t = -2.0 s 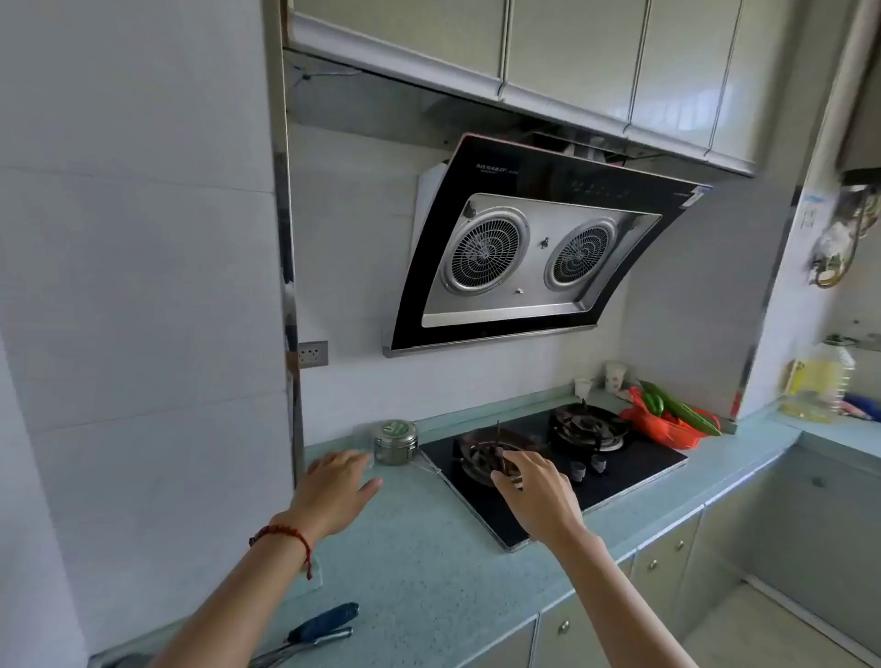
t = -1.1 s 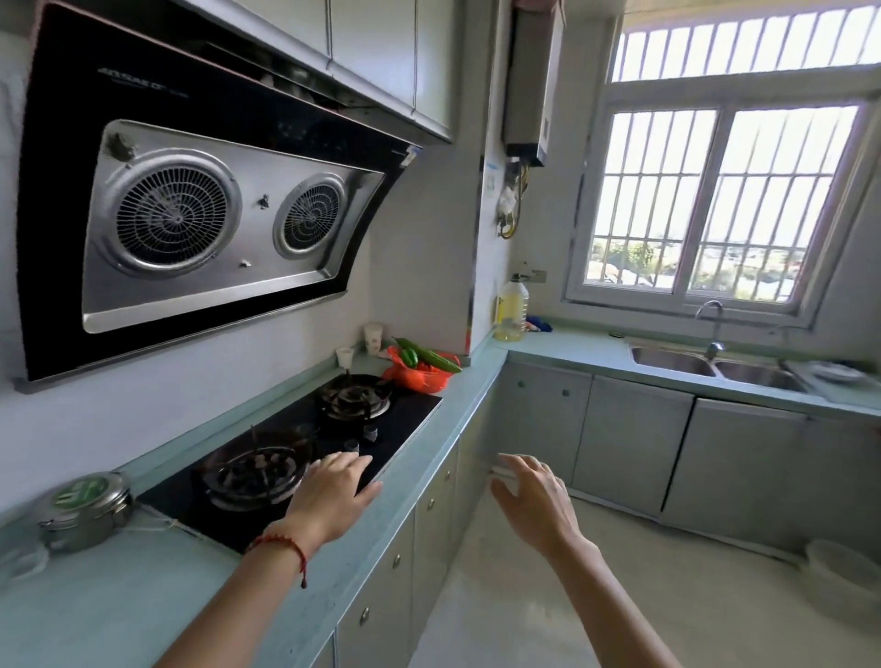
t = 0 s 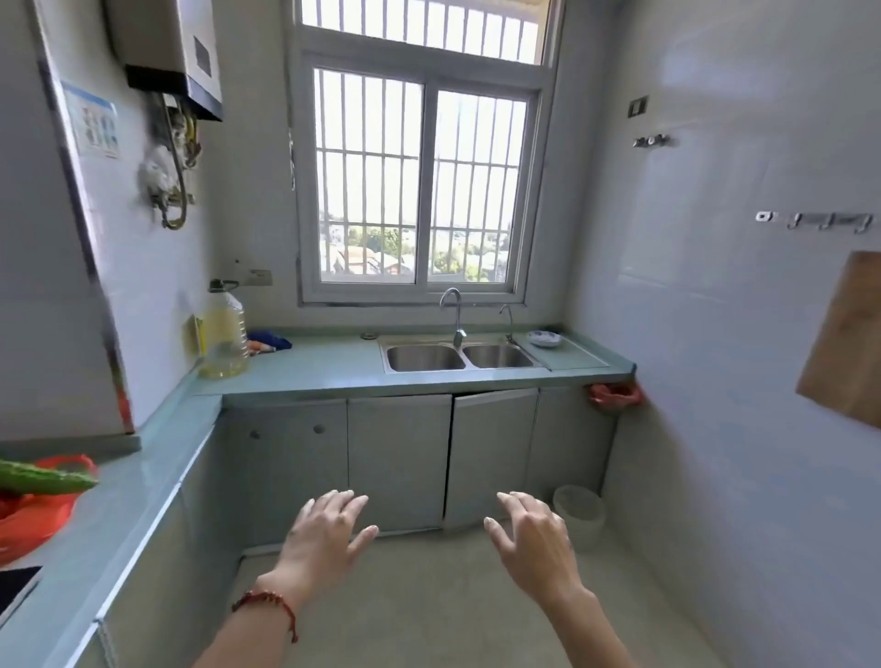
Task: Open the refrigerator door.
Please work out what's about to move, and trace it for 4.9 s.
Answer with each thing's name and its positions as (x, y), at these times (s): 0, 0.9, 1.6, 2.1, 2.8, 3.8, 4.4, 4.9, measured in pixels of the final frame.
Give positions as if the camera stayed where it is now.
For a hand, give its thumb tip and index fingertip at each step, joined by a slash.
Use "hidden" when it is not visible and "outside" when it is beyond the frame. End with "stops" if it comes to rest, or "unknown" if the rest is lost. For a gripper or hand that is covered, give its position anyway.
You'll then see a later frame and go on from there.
left hand: (373, 524)/(367, 480) (544, 391)/(538, 381) (696, 387)/(700, 390) (789, 407)/(835, 432) outside outside outside outside
right hand: (488, 513)/(496, 484) (607, 404)/(617, 398) (755, 413)/(779, 418) (875, 470)/outside outside outside outside outside

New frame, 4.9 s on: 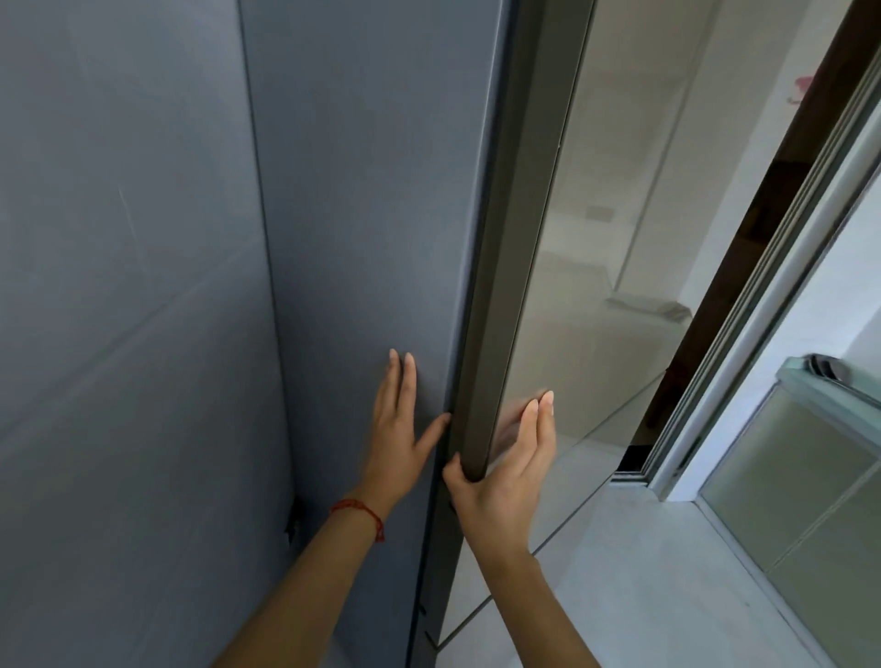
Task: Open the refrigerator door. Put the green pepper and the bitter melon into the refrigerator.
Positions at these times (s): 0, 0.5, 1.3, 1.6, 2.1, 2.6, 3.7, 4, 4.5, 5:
upper refrigerator door: (626, 207) (714, 247) outside outside outside outside outside hidden hidden hidden
left hand: (454, 409)/(405, 351) (463, 413)/(425, 363) (520, 514)/(490, 497) (514, 511)/(490, 491) (673, 554)/(622, 517) outside/(791, 623) unknown
right hand: (461, 449)/(536, 394) (533, 520)/(645, 444) outside outside outside outside unknown

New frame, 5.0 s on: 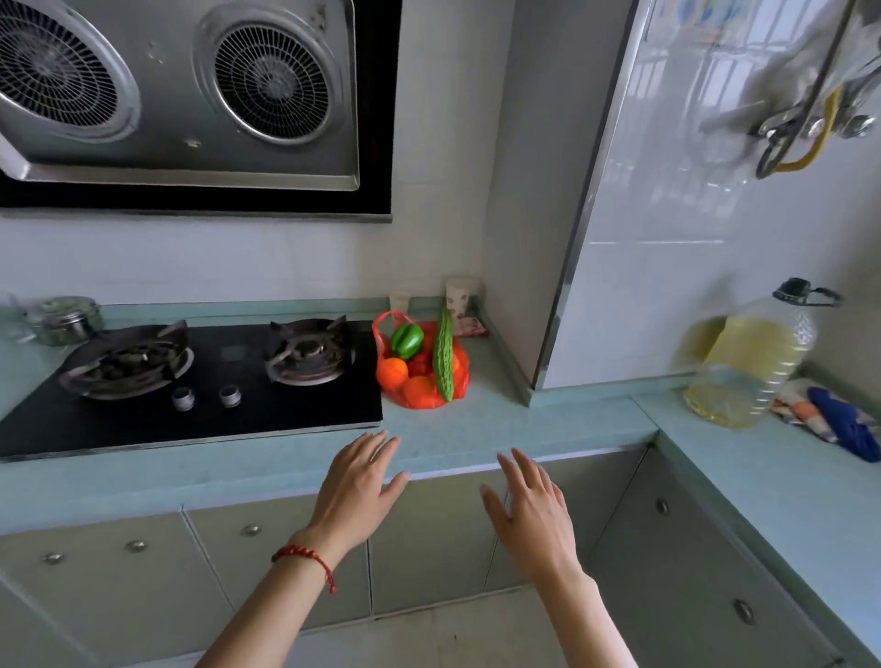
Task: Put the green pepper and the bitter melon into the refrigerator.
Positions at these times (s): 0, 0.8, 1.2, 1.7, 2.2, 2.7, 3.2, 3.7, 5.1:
green bell pepper: (406, 340) (406, 340) (409, 334) (412, 342) (413, 338) (409, 328) (413, 330) (400, 348) outside
long green bitter melon: (445, 354) (445, 354) (443, 347) (444, 362) (445, 360) (445, 342) (457, 351) (456, 356) outside
left hand: (408, 470)/(394, 444) (416, 325)/(407, 321) (411, 325)/(402, 314) (421, 337)/(404, 319) (422, 328)/(405, 314) (417, 313)/(403, 306) (417, 315)/(412, 309) (406, 330)/(388, 325) outside
right hand: (488, 483)/(500, 447) (445, 333)/(457, 327) (438, 329)/(448, 324) (435, 334)/(453, 333) (436, 335)/(447, 333) (442, 318)/(445, 317) (457, 326)/(456, 324) (453, 331)/(451, 331) outside

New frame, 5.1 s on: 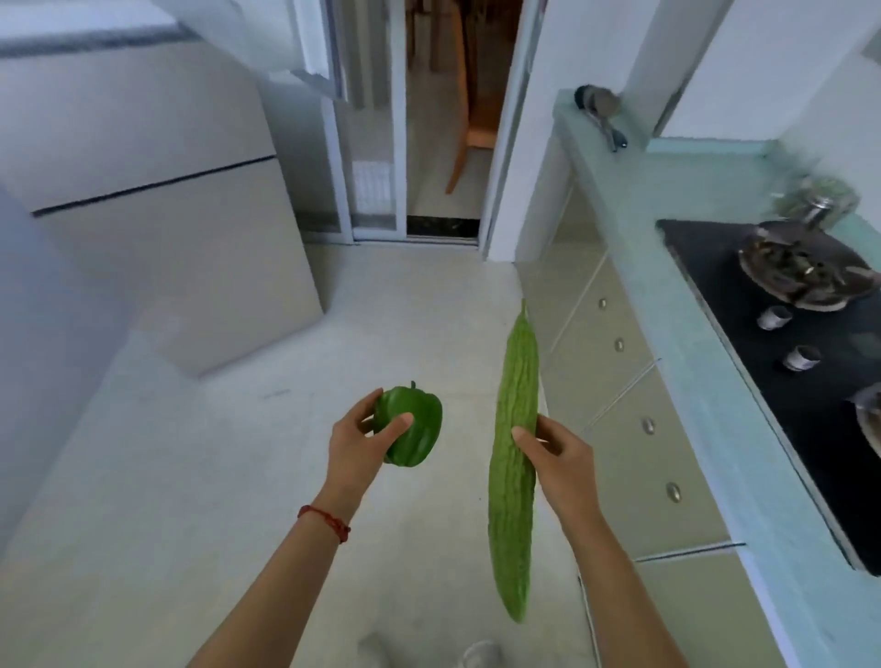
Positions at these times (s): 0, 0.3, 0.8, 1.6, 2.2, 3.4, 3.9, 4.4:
green bell pepper: (407, 424) (271, 432) (125, 372) outside outside outside outside outside
long green bitter melon: (513, 464) (376, 447) (234, 356) (74, 129) outside outside outside outside
left hand: (408, 414)/(384, 387) (263, 420)/(239, 398) (113, 359)/(83, 350) outside outside outside outside outside
right hand: (514, 429)/(515, 413) (371, 413)/(373, 395) (222, 325)/(218, 315) (70, 97)/(56, 84) outside outside outside outside

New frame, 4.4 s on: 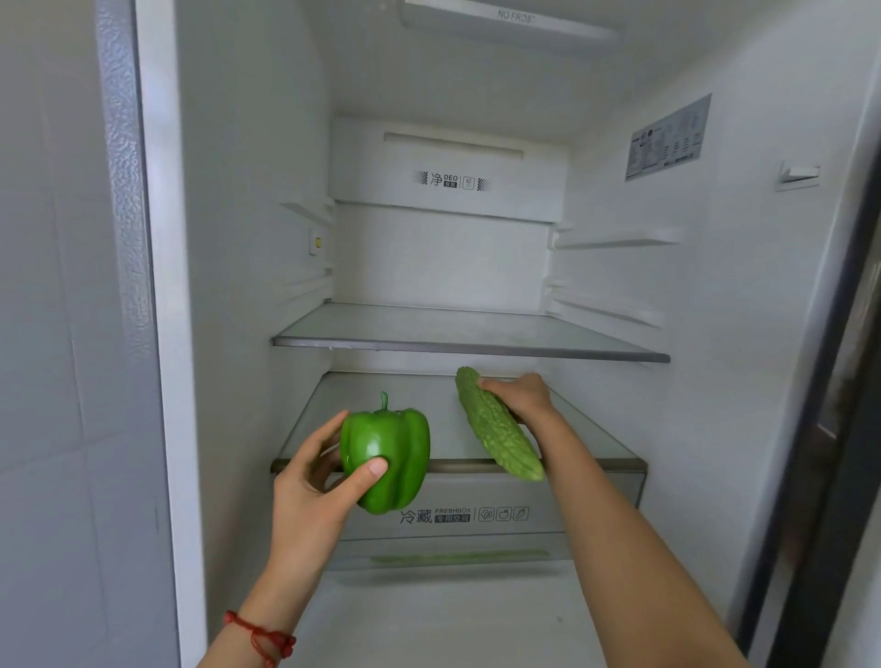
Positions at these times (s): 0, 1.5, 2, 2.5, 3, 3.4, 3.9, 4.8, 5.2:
green bell pepper: (385, 459) (432, 289) stops
left hand: (385, 474)/(358, 412) (442, 269)/(405, 241) (448, 275)/(410, 252) (450, 287)/(418, 243) (447, 300)/(416, 250) (441, 289)/(412, 248) (433, 399)/(422, 367) outside outside
right hand: (476, 379)/(493, 393) (559, 357)/(560, 341) (563, 358)/(559, 345) (561, 361)/(558, 344) (561, 363)/(558, 344) (559, 360)/(557, 342) (533, 420)/(536, 392) outside unknown

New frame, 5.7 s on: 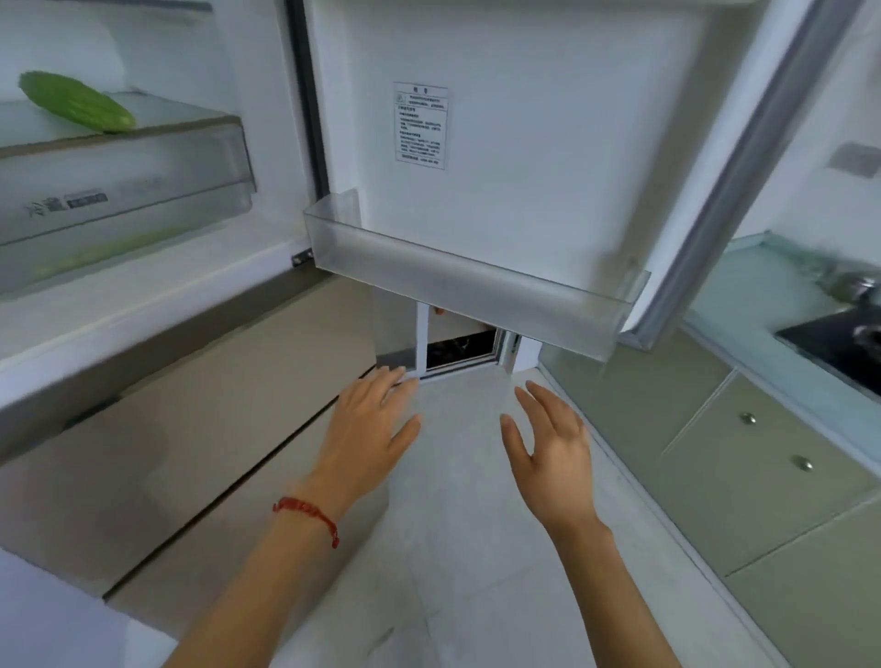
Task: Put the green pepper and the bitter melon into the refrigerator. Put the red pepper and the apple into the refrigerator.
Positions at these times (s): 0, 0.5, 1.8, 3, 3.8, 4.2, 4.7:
left hand: (417, 414)/(409, 392) (646, 512)/(623, 489) outside outside outside outside outside
right hand: (507, 416)/(515, 395) (747, 600)/(763, 591) outside outside outside outside outside

